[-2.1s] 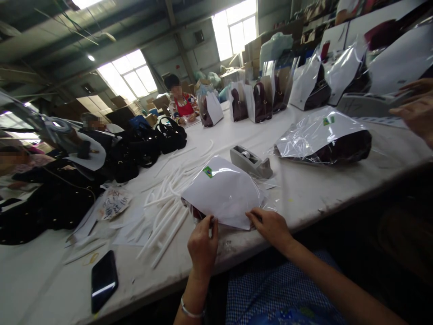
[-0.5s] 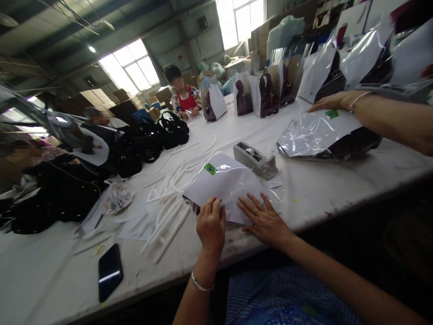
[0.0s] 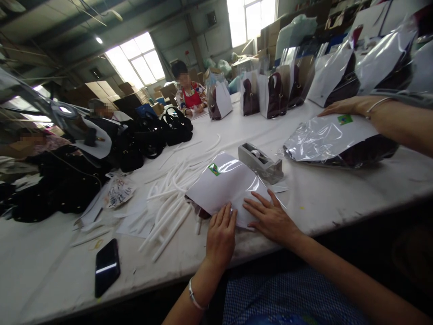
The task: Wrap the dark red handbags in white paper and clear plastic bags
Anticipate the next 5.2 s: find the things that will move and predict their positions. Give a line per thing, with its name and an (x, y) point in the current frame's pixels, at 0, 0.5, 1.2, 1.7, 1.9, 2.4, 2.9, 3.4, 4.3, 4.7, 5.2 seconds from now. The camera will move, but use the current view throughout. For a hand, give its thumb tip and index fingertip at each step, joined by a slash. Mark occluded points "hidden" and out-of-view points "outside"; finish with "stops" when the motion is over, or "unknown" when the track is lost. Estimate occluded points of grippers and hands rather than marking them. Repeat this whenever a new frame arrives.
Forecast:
dark red handbag wrapped in white paper and clear plastic: (227, 187) (228, 190) (227, 192) (227, 191) (227, 190) (222, 189) (221, 188) (221, 188) (228, 190) (228, 192) (229, 196)
left hand: (230, 223)/(236, 210) (229, 224)/(236, 210) (229, 223)/(236, 209) (231, 222)/(236, 209) (233, 222)/(237, 210) (234, 221)/(236, 209) (234, 220)/(235, 209) (235, 221)/(236, 210) (232, 222)/(237, 210) (219, 223)/(209, 210) (203, 187)/(198, 173)
right hand: (249, 220)/(242, 207) (266, 157)/(269, 162) (287, 159)/(285, 166) (291, 169)/(294, 173) (285, 181)/(282, 182) (240, 199)/(244, 195) (238, 195)/(241, 190) (236, 192)/(241, 187) (271, 181)/(270, 175) (269, 179)/(270, 182) (269, 227)/(268, 225)

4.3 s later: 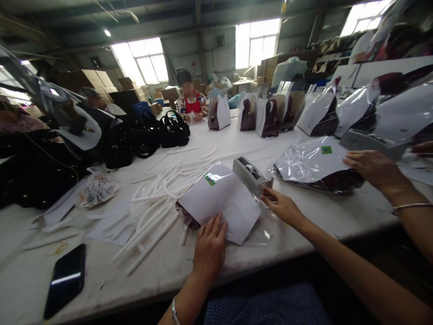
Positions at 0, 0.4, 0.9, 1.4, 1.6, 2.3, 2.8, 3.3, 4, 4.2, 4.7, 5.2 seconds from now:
dark red handbag wrapped in white paper and clear plastic: (220, 200) (222, 203) (222, 207) (217, 214) (217, 215) (217, 211) (216, 211) (215, 209) stops
left hand: (221, 235)/(227, 222) (209, 235)/(200, 220) (195, 194)/(192, 180) (230, 300)/(225, 273) (225, 291)/(232, 281) (222, 283)/(227, 269) (208, 265)/(214, 253) (201, 249)/(204, 250) (220, 244)/(219, 228) stops
right hand: (262, 197)/(261, 190) (261, 195)/(261, 197) (260, 243)/(258, 241) (238, 277)/(236, 272) (256, 271)/(248, 261) (248, 246)/(239, 247) (243, 239)/(239, 237) (232, 223)/(239, 226) (232, 221)/(240, 226) (235, 227)/(231, 220) (249, 203)/(245, 194) (253, 171)/(257, 177)

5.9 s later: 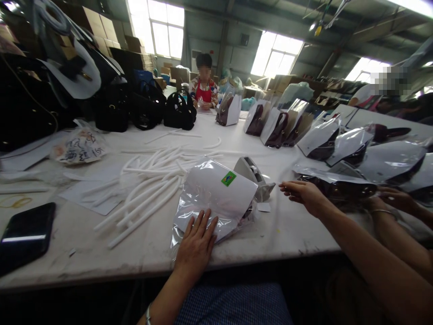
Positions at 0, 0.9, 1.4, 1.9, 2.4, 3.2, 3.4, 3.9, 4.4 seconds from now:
dark red handbag wrapped in white paper and clear plastic: (216, 199) (219, 200) (214, 195) (211, 197) (216, 198) (224, 194) (226, 194) (239, 193) (227, 195)
left hand: (212, 234)/(218, 217) (214, 234)/(215, 217) (215, 235)/(214, 216) (215, 236)/(214, 216) (212, 236)/(214, 218) (190, 184)/(191, 182) (174, 163)/(188, 171) (210, 181)/(203, 164) (182, 154)/(195, 160)
right hand: (281, 182)/(279, 186) (255, 220)/(249, 219) (209, 212)/(214, 210) unknown

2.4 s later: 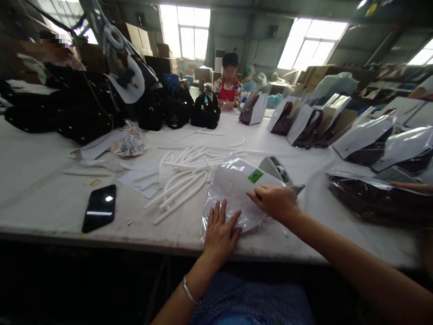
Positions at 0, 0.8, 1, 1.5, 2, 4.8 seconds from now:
dark red handbag wrapped in white paper and clear plastic: (242, 194) (252, 190) (254, 190) (266, 192) (256, 191) (244, 212)
left hand: (238, 228)/(241, 212) (223, 178)/(221, 176) (214, 158)/(221, 166) (240, 177)/(232, 162) (217, 151)/(227, 157) (189, 208)/(186, 209)
right hand: (252, 194)/(260, 197) (288, 184)/(285, 183) (295, 189)/(283, 193) (317, 210)/(295, 206) (321, 203)/(303, 208) (255, 213)/(250, 195)

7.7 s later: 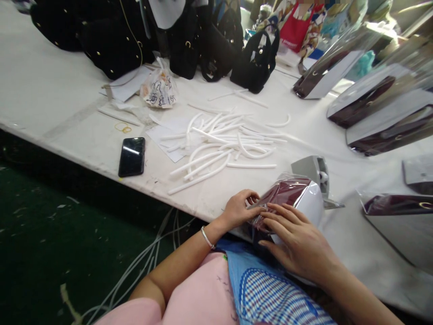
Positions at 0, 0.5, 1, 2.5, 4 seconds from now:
dark red handbag wrapped in white paper and clear plastic: (288, 212) (295, 222) (300, 228) (294, 229) (281, 219)
left hand: (267, 209)/(260, 199) (260, 230)/(267, 215) (259, 232)/(266, 215) (261, 229)/(267, 215) (263, 235)/(265, 220)
right hand: (263, 237)/(260, 224) (306, 199)/(302, 193) (323, 181)/(323, 188) (305, 208)/(295, 199) unknown

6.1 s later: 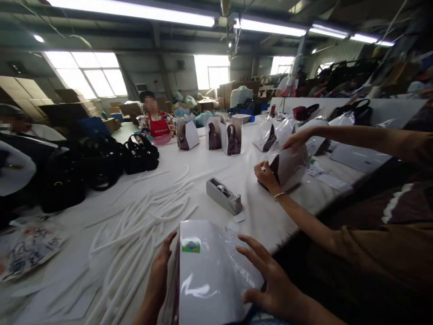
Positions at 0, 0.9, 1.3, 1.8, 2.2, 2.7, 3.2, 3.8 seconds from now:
dark red handbag wrapped in white paper and clear plastic: (211, 273) (203, 252) (196, 246) (192, 250) (189, 249) (188, 252) (194, 255) (195, 253)
left hand: (169, 240)/(175, 234) (138, 292)/(158, 268) (154, 287)/(157, 288) (165, 270)/(170, 272) (157, 277)/(173, 268) (164, 281)/(171, 280) (170, 271)/(178, 275) (164, 277)/(166, 272)
right hand: (243, 299)/(238, 253) (222, 261)/(211, 247) (176, 291)/(168, 268) (173, 301)/(171, 286) (175, 291)/(161, 278) (183, 284)/(177, 273) (172, 283)/(166, 269) (179, 296)/(176, 284)

